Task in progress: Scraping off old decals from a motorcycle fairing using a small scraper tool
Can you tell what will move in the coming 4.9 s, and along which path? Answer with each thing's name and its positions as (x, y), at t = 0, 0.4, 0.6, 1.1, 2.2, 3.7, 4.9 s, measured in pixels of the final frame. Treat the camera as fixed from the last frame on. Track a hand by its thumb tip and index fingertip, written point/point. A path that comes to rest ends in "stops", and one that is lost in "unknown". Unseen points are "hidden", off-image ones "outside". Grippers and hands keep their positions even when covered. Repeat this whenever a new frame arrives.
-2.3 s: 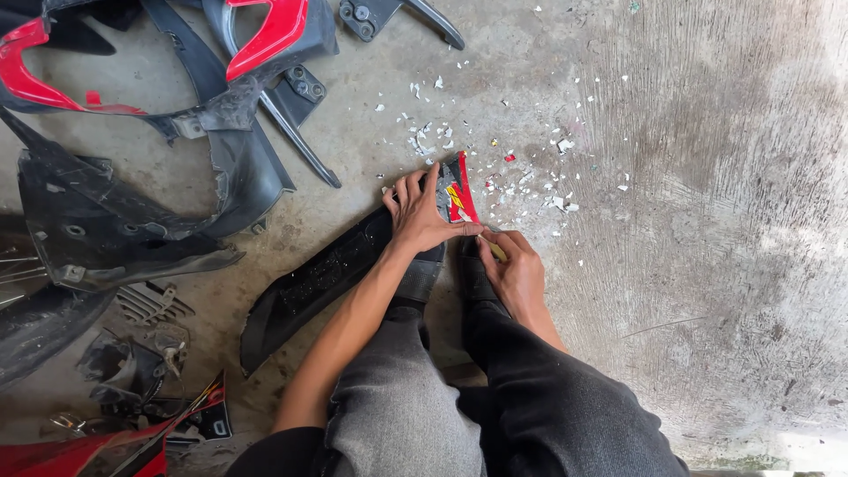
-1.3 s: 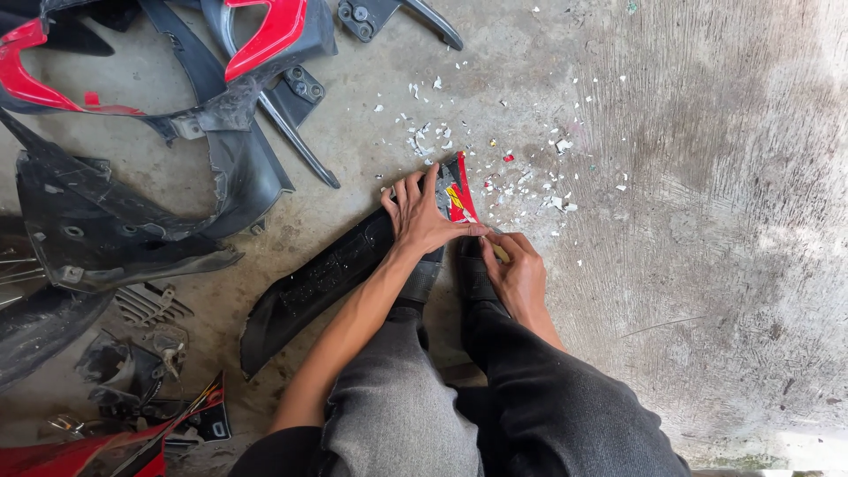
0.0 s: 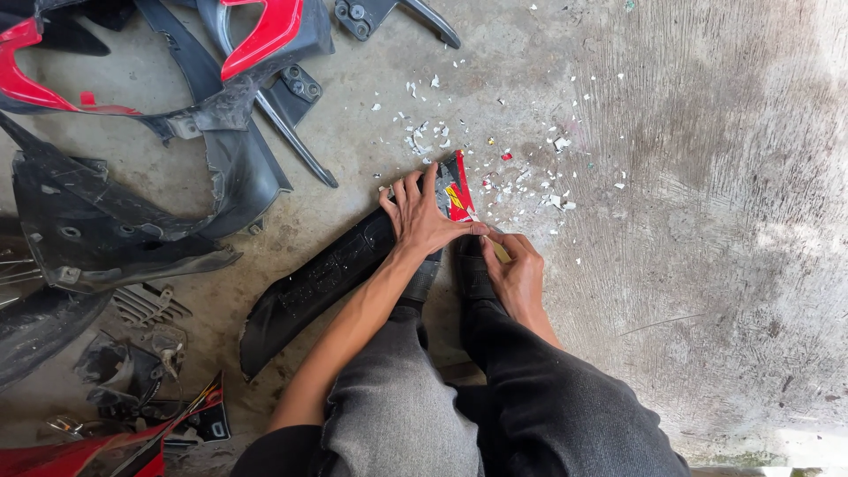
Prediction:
small yellow-handled scraper knife: (492, 240) (492, 240) (493, 240) (506, 247) (495, 236) (474, 239) (471, 239)
left hand: (488, 230)/(434, 166) (488, 230)/(434, 165) (488, 232)/(434, 165) (487, 232)/(435, 166) (461, 242)/(413, 166) (465, 225)/(411, 162) (465, 227)/(410, 161)
right hand: (482, 243)/(484, 240) (482, 243)/(486, 244) (481, 242)/(486, 244) (497, 233)/(500, 233) (483, 225)/(487, 208) (466, 239)/(470, 237) (462, 241)/(464, 239)

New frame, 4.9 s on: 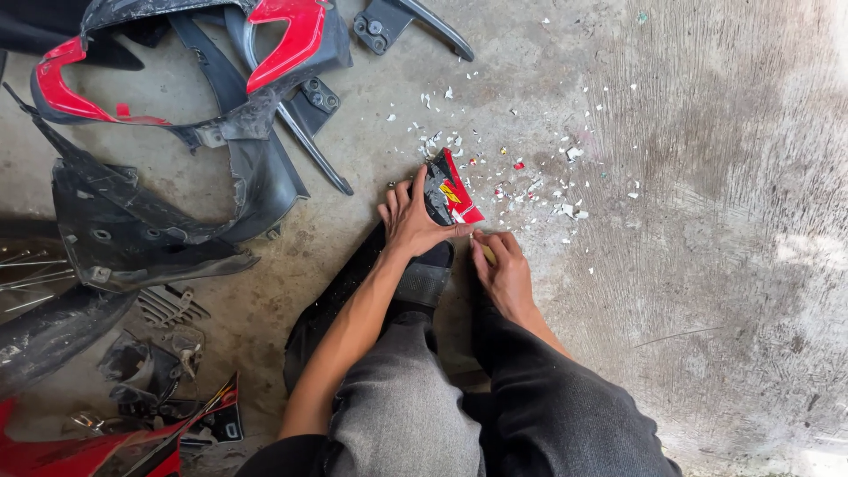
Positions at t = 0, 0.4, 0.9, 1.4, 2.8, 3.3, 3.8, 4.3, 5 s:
left hand: (474, 230)/(422, 166) (469, 234)/(424, 167) (473, 232)/(424, 164) (477, 231)/(424, 163) (471, 244)/(437, 163) (471, 242)/(437, 165) (471, 239)/(442, 163) (470, 240)/(463, 178) (475, 235)/(461, 171)

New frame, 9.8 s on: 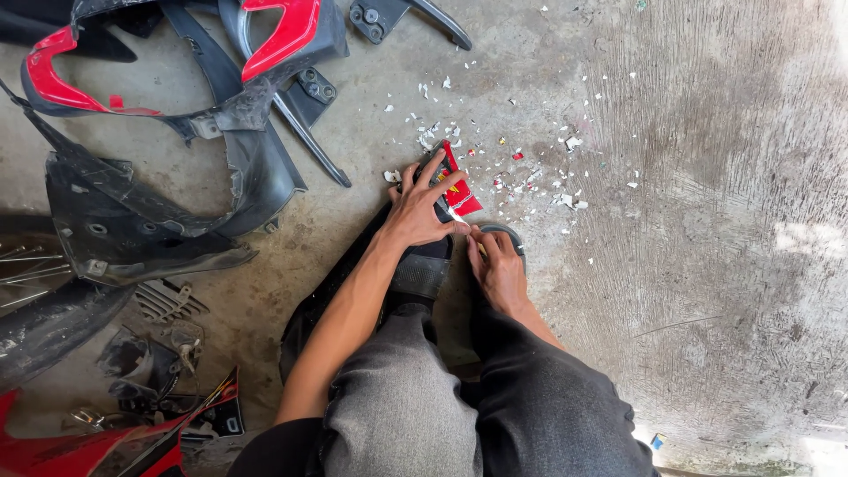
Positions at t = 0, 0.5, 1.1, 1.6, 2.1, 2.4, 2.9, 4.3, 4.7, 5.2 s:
small yellow-handled scraper knife: (474, 236) (476, 236) (477, 237) (477, 237) (479, 237) (480, 237) (481, 237) (484, 236) (504, 244) (473, 239)
right hand: (470, 241)/(470, 238) (471, 241)/(472, 240) (472, 240)/(473, 239) (473, 240)/(474, 241) (474, 239)/(475, 239) (474, 239)/(476, 239) (475, 239)/(476, 238) (478, 238)/(479, 237) (495, 230)/(498, 229) (465, 245)/(468, 239)

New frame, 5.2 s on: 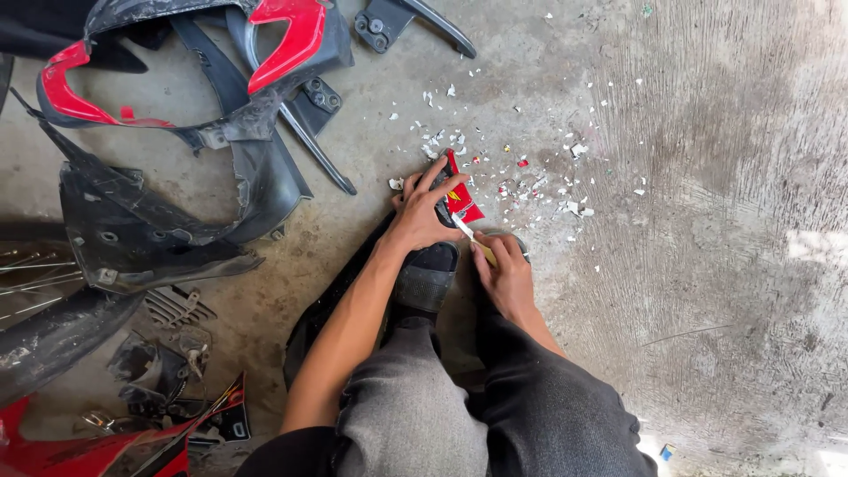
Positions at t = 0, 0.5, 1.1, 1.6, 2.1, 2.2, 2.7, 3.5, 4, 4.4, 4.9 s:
small yellow-handled scraper knife: (478, 242) (476, 243) (474, 243) (476, 242) (477, 241) (477, 241) (480, 242) (496, 247) (473, 242) (472, 241) (485, 236)

